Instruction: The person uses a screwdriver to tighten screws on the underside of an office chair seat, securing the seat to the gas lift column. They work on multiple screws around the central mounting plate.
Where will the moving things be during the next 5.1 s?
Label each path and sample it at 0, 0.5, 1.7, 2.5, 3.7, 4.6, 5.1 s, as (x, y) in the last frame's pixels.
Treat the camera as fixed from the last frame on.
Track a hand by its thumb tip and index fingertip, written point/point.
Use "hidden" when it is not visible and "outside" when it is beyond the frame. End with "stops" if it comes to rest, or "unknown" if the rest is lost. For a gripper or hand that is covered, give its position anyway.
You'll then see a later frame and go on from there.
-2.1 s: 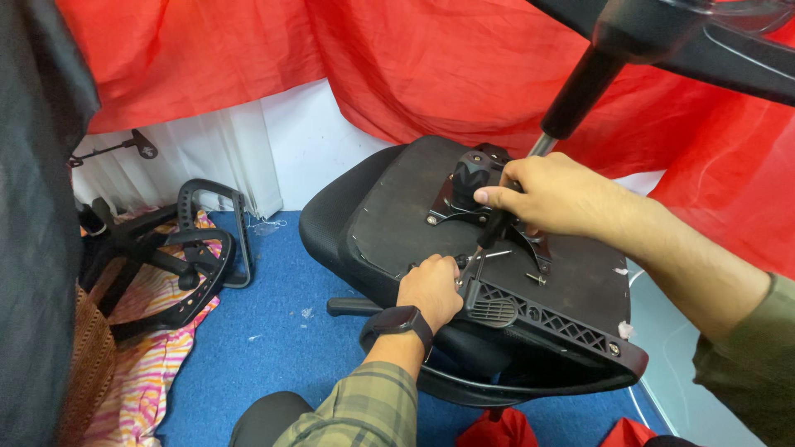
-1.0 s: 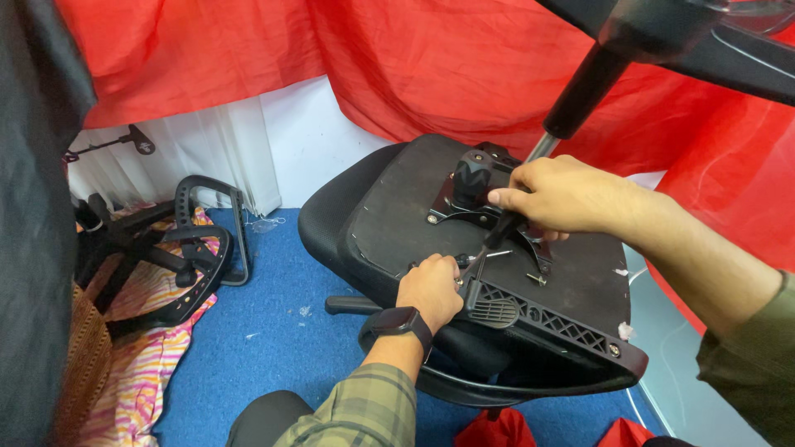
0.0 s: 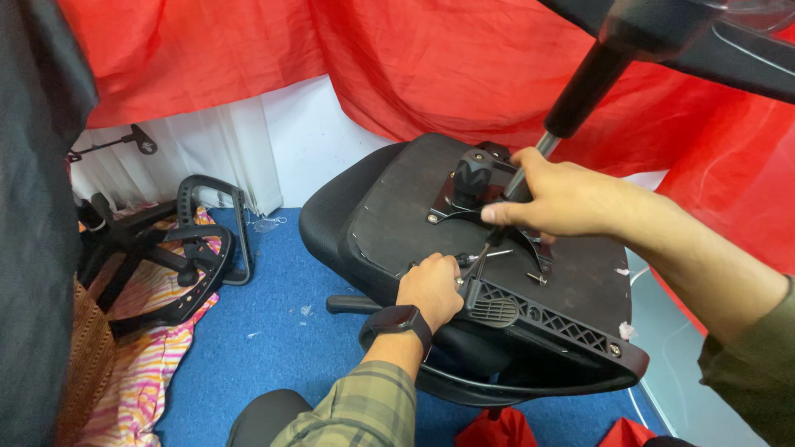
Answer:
right hand: (492, 209)/(512, 211) (489, 213)/(507, 211) (487, 236)/(481, 204) (486, 231)/(473, 208) (477, 228)/(471, 183) (498, 215)/(514, 208) (485, 241)/(473, 205)

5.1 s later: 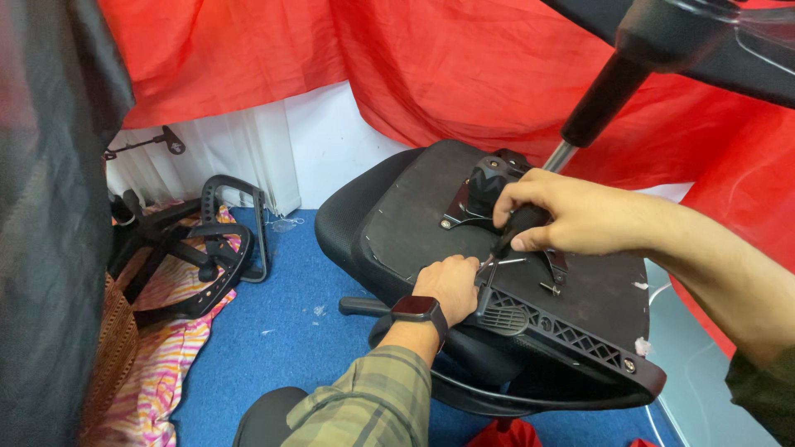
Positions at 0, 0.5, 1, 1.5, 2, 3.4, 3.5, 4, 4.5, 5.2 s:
left hand: (474, 289)/(471, 274) (478, 290)/(471, 280) (474, 288)/(473, 277) (467, 291)/(465, 281) (468, 293)/(465, 278) (459, 290)/(462, 284) (459, 290)/(462, 282) (458, 289)/(465, 280) (459, 291)/(461, 286) (465, 289)/(465, 281)
right hand: (496, 245)/(486, 210) (519, 224)/(537, 204) (502, 218)/(527, 218) (499, 232)/(505, 220) (492, 242)/(492, 221) (497, 252)/(471, 218) (483, 244)/(484, 206) (484, 235)/(481, 199) (488, 231)/(504, 208) (491, 240)/(493, 198)

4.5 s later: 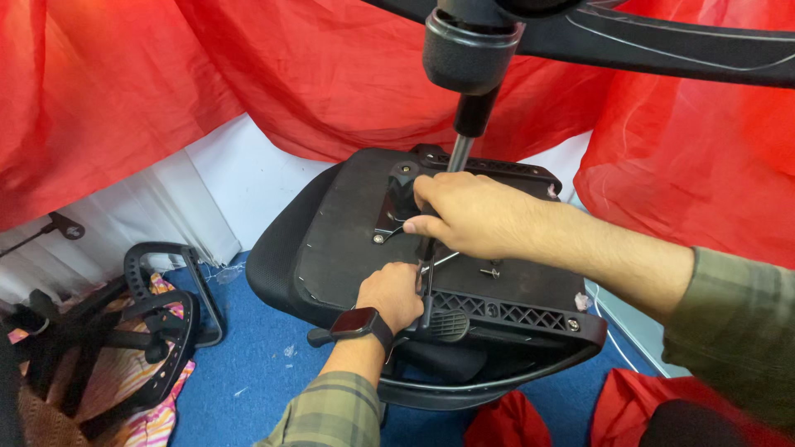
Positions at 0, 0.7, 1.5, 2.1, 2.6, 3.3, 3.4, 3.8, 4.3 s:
large black-handled screwdriver: (427, 245) (427, 250) (425, 241) (427, 240) (453, 220) (558, 251) (587, 244) (631, 274) (635, 278)
handful of metal screws: hidden hidden hidden hidden hidden (420, 259) (443, 262) hidden hidden
left hand: (413, 295)/(415, 288) (418, 291)/(416, 283) (419, 294)/(409, 285) (412, 295)/(416, 290) (419, 285)/(406, 285) (419, 243)/(429, 243) (438, 235)/(444, 244) (538, 290)/(521, 290) (557, 340)/(556, 318)
right hand: (415, 235)/(425, 207) (419, 244)/(412, 201) (416, 229)/(423, 204) (428, 236)/(423, 224) (458, 198)/(463, 192) (596, 223)/(590, 222) (614, 213)/(616, 210) (653, 250)/(651, 241) (658, 251)/(662, 249)

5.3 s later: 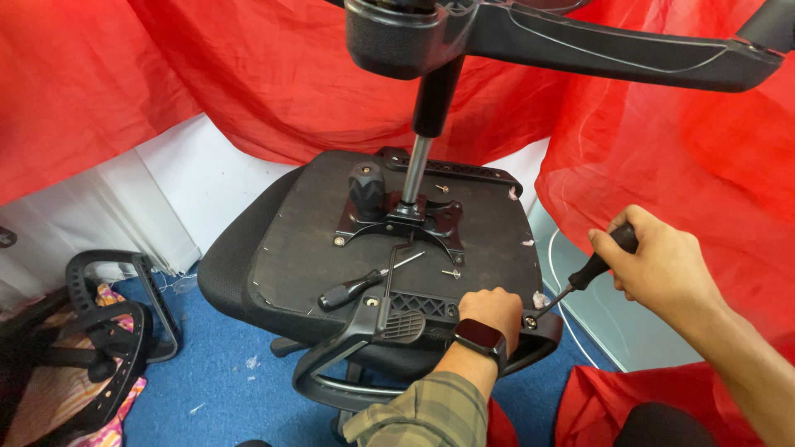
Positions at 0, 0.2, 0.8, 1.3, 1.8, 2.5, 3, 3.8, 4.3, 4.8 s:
large black-handled screwdriver: (584, 274) (581, 276) (570, 282) (571, 274) (575, 275) (551, 284) (525, 301) (477, 309) (481, 296) (475, 305)
black office chair: (395, 250) (394, 249) (394, 247) (394, 247) (392, 249) (389, 248) (382, 248) (381, 243) stops
left hand: (505, 324)/(505, 319) (501, 326)/(503, 317) (499, 327)/(501, 320) (498, 318)/(499, 314) (506, 326)/(501, 317) (495, 341)/(494, 326) (457, 349)/(460, 332) (437, 341)/(440, 340) (449, 340)/(447, 339) (451, 358)/(446, 348)
right hand: (591, 234)/(614, 254) (589, 235)/(614, 255) (573, 263)/(579, 226) (573, 262)/(577, 235) (583, 253)/(611, 240) (545, 259)/(562, 250) (514, 284)/(518, 259) (466, 306)/(462, 254) (475, 283)/(482, 244) (466, 294)/(490, 271)

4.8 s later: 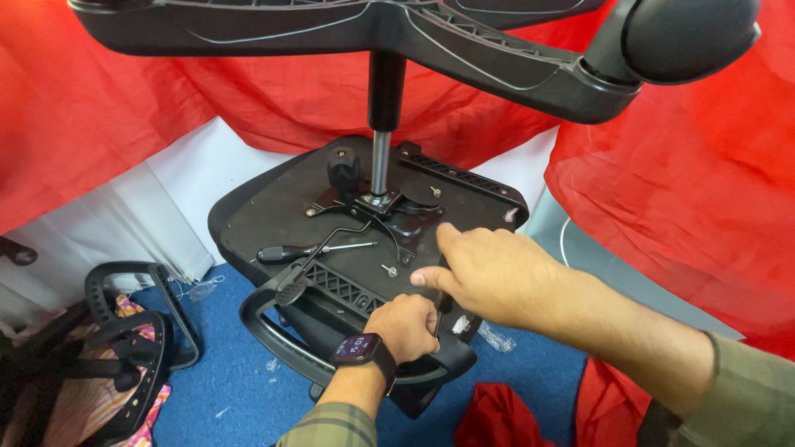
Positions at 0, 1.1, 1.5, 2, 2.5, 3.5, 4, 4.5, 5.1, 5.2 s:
large black-handled screwdriver: (445, 296) (441, 277) (441, 285) (442, 294) (443, 303) (450, 287) (448, 299) (447, 312) (443, 310) (447, 305)
right hand: (435, 286)/(460, 263) (416, 290)/(422, 248) (416, 317)/(420, 258) (425, 299)/(438, 262) (439, 292)/(439, 277) (436, 307)/(449, 283) (436, 308)/(446, 288) (433, 320)/(438, 292) (424, 323)/(426, 287) (438, 292)/(471, 268)

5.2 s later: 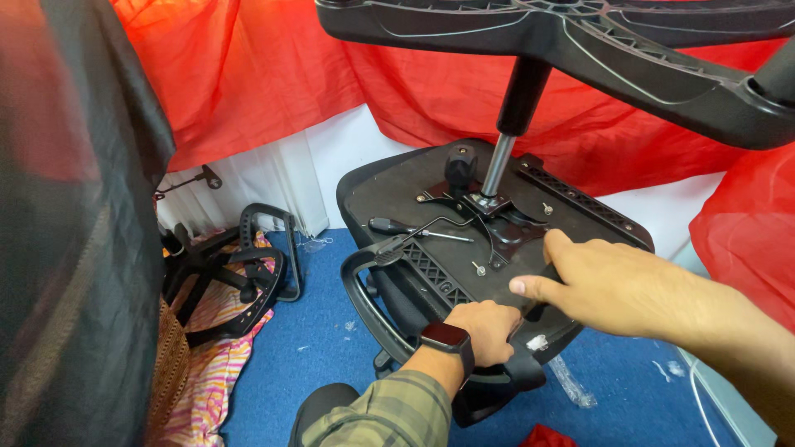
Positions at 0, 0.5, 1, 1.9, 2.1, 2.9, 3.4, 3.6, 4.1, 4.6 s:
large black-handled screwdriver: (532, 302) (536, 301) (541, 300) (546, 300) (552, 299) (546, 301) (542, 303) (539, 300) (543, 302) (546, 301)
right hand: (526, 286)/(564, 275) (534, 277)/(556, 263) (539, 302)/(544, 285) (543, 313)/(531, 278) (564, 285)/(584, 265) (553, 272)/(583, 267) (552, 284)/(576, 281) (538, 300)/(531, 276) (541, 283)/(559, 278) (551, 272)/(574, 268)

